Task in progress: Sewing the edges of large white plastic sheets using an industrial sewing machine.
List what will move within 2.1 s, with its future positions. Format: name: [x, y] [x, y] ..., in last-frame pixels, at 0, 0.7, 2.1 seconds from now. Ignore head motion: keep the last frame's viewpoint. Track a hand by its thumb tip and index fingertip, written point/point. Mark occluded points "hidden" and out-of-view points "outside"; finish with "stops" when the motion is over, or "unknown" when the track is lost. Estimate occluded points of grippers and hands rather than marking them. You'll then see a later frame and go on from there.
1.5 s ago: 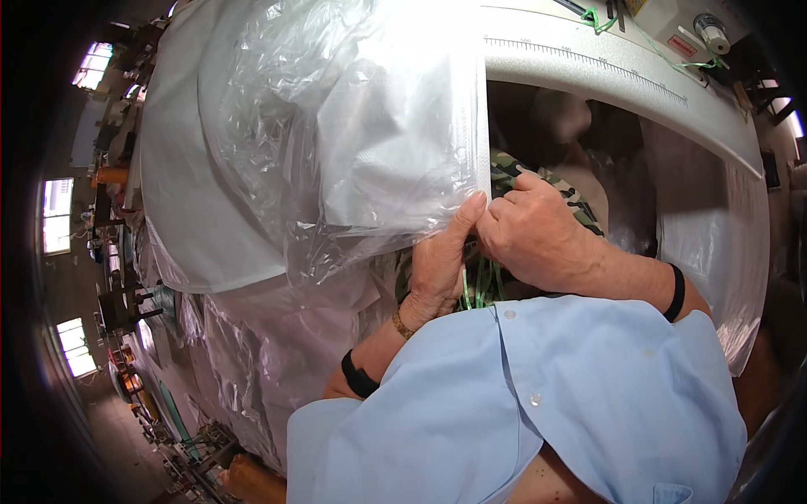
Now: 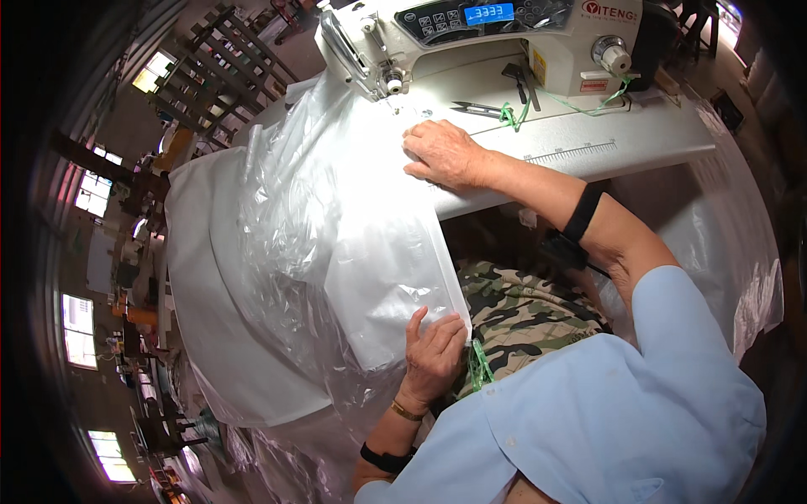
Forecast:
translucent white plastic sheet: [351, 233] [326, 199] [299, 205]
left hand: [457, 336]/[463, 333] [416, 255]/[424, 251] [403, 150]/[399, 155]
right hand: [410, 172]/[415, 153] [411, 178]/[407, 149] [407, 148]/[410, 146]

